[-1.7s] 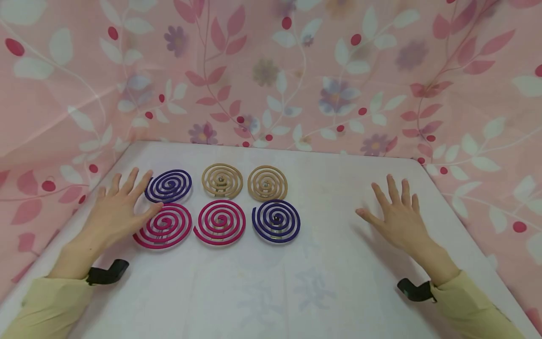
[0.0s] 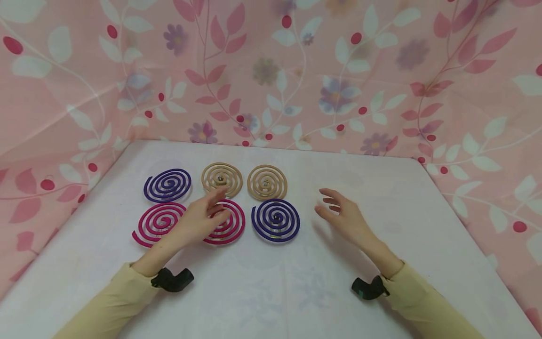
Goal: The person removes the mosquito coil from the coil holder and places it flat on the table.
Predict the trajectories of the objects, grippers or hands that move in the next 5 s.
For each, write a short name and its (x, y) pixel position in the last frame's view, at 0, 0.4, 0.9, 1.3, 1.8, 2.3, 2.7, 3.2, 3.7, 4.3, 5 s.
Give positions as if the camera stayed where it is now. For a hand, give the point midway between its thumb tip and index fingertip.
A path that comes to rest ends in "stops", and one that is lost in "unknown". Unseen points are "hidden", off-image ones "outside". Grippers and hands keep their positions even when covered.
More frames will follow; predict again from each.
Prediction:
purple mosquito coil: (276, 220) (276, 220) (276, 220) (276, 220) (276, 220) (276, 219) (276, 218) (277, 218) (281, 210) (287, 203) (290, 192)
left hand: (227, 200) (244, 207) (253, 217) (255, 219) (254, 217) (253, 215) (253, 215) (255, 214) (260, 209) (267, 202) (271, 191)
right hand: (316, 199) (304, 203) (298, 213) (297, 216) (297, 215) (297, 214) (298, 215) (299, 214) (302, 208) (306, 202) (309, 191)

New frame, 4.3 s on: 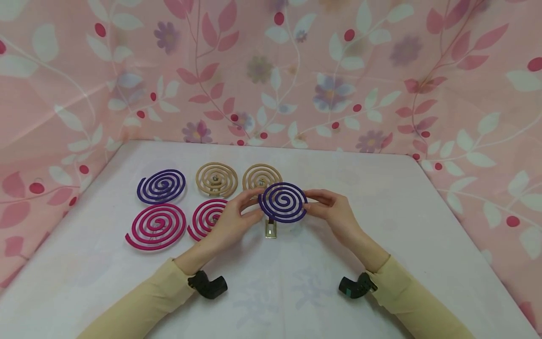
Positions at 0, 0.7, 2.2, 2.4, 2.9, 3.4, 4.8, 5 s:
purple mosquito coil: (283, 202) (286, 191) (293, 169) (294, 166) (294, 153) (294, 148) (302, 163) (302, 164)
left hand: (262, 201) (266, 191) (274, 169) (275, 167) (274, 152) (274, 148) (284, 161) (284, 163)
right hand: (302, 201) (305, 190) (311, 173) (312, 169) (312, 155) (311, 149) (319, 165) (318, 166)

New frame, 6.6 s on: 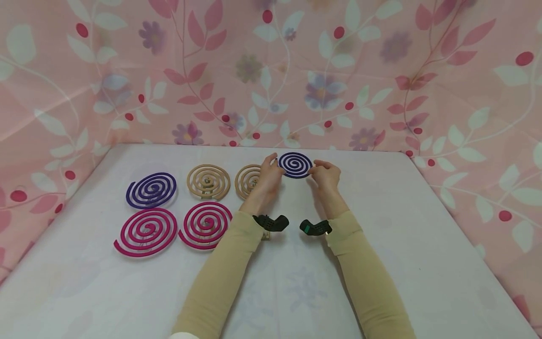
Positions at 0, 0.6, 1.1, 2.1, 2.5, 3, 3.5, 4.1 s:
left hand: (279, 162) (264, 154) (234, 157) (229, 171) (232, 175) stops
right hand: (311, 167) (310, 161) (301, 157) (281, 168) (275, 174) stops

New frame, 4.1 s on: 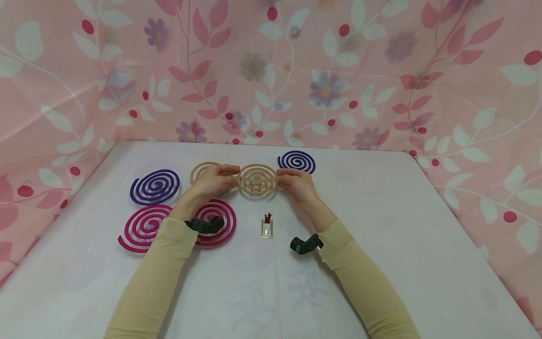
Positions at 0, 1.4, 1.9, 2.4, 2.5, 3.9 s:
beige mosquito coil: (258, 180) (259, 175) (261, 172) (263, 171) (262, 171) (287, 167)
left hand: (236, 174) (238, 172) (240, 171) (241, 170) (242, 169) (267, 165)
right hand: (276, 174) (277, 173) (278, 171) (280, 169) (280, 169) (306, 165)

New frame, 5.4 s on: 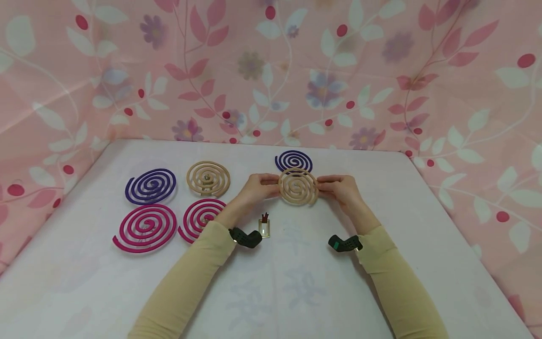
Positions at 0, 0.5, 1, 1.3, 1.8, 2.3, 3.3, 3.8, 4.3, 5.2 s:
left hand: (279, 183) (278, 185) (280, 188) (280, 188) (281, 189) (281, 186) (277, 183) (276, 182) (276, 182) (243, 184)
right hand: (317, 183) (318, 185) (320, 185) (320, 186) (319, 184) (319, 180) (315, 180) (315, 181) (315, 181) (297, 174)

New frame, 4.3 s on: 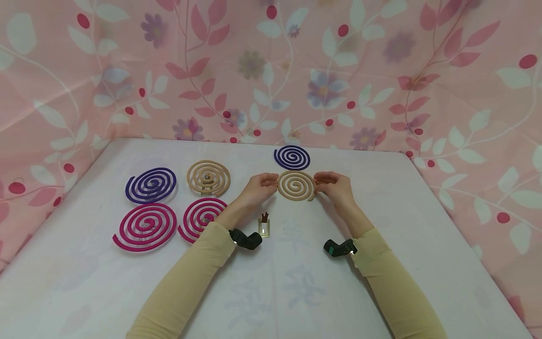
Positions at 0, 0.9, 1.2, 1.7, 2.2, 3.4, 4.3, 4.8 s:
left hand: (276, 182) (243, 184) (214, 188) (194, 195) (190, 204) stops
right hand: (315, 181) (297, 174) (274, 181) (244, 189) (231, 208) (227, 218) (227, 216) (228, 213)

